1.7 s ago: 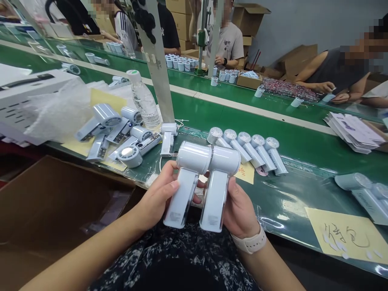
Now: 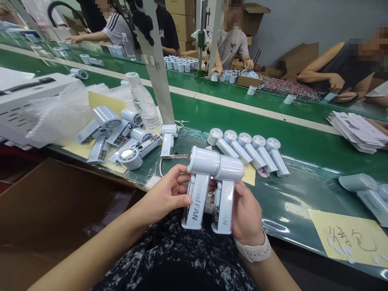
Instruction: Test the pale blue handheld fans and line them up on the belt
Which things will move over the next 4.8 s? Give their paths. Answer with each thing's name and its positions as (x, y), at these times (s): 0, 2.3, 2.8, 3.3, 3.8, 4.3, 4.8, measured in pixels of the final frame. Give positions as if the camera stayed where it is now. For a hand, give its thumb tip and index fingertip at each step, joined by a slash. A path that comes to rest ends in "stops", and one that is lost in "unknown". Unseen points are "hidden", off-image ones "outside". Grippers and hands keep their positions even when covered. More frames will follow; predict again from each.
pale blue handheld fan: (200, 183) (243, 175) (331, 171) (336, 183) stops
pale blue handheld fan: (226, 190) (288, 189) (360, 178) (360, 186) stops
pale blue handheld fan: (137, 154) (137, 154) (135, 152) (63, 159) (146, 173) (127, 166) (118, 176)
pale blue handheld fan: (169, 139) (169, 139) (169, 139) (165, 138) (165, 166) (157, 153) (156, 158)
left hand: (198, 200)/(195, 178) (229, 191)/(225, 152) (148, 161)/(123, 146) (62, 165)/(28, 155) (126, 163)/(157, 162) (79, 165)/(145, 160) (75, 171)/(145, 172)
right hand: (233, 181)/(224, 175) (233, 199)/(249, 154) (332, 173)/(340, 165) (153, 165)/(156, 148) (173, 196)/(162, 178) (170, 207)/(170, 210) (155, 215)/(165, 230)

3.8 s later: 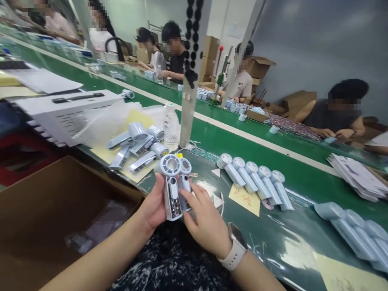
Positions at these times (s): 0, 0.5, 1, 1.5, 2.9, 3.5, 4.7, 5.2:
pale blue handheld fan: (172, 184) (176, 180) (169, 187) (165, 188) (175, 183) (167, 166) (157, 162) (163, 167)
pale blue handheld fan: (185, 181) (189, 170) (187, 175) (185, 176) (189, 175) (174, 158) (191, 182) (191, 182)
left hand: (159, 173)/(180, 177) (146, 172)/(179, 174) (146, 176)/(179, 185) (130, 182)/(175, 191) (153, 177)/(184, 188) (138, 163)/(171, 176) (159, 169)/(153, 162) (165, 177)/(159, 172)
right hand: (187, 211)/(181, 192) (188, 221)/(186, 224) (179, 225)/(183, 243) (192, 209)/(189, 231) (184, 216)/(178, 231) (200, 217)/(202, 232) (222, 197)/(223, 201) (223, 198)/(222, 203)

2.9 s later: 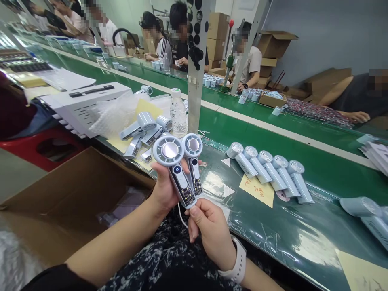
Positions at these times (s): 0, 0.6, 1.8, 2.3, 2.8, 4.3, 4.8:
pale blue handheld fan: (176, 168) (162, 152) (163, 150) (169, 156) (173, 159) (183, 157) hidden
pale blue handheld fan: (194, 162) (178, 145) (208, 178) stops
pale blue handheld fan: (165, 139) (165, 139) (165, 139) (166, 143) (168, 145) (195, 147) (258, 186)
left hand: (155, 162)/(189, 175) (138, 148)/(176, 162) (167, 158)/(161, 151) (173, 165)/(168, 161) (175, 168)/(170, 163) (176, 162)/(194, 156) unknown
right hand: (190, 203)/(185, 217) (206, 204)/(208, 219) (231, 186)/(232, 190) (231, 187)/(231, 192) (234, 185)/(232, 185) (234, 192)/(230, 186) (266, 204)/(249, 182)

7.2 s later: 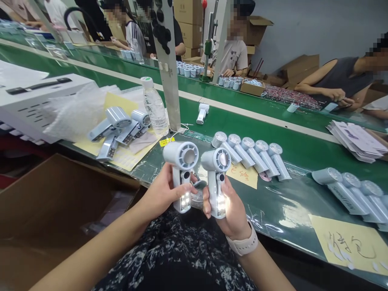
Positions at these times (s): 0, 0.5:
left hand: (193, 182)/(186, 170) (183, 176)/(186, 168)

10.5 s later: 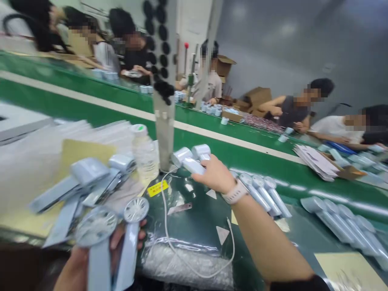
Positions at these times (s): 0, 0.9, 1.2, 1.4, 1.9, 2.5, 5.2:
pale blue handheld fan: (98, 247) (120, 260) (128, 254) (138, 249) (215, 247) (242, 285) hidden
pale blue handheld fan: (187, 161) (176, 227) stops
pale blue handheld fan: (132, 234) (154, 234) (158, 231) (164, 227) (247, 235) (270, 270) hidden
pale blue handheld fan: (202, 154) (187, 199) stops
left hand: (98, 224)/(115, 245) (76, 270)/(145, 255) (83, 269)/(150, 250) (98, 265)/(158, 243) (234, 270)/(230, 239) (245, 281)/(255, 269) outside/(158, 271)
right hand: (189, 176)/(197, 173) outside/(155, 280) (211, 287)/outside (225, 227)/(225, 224) (248, 262)/(234, 239) (283, 272)/(252, 257) unknown

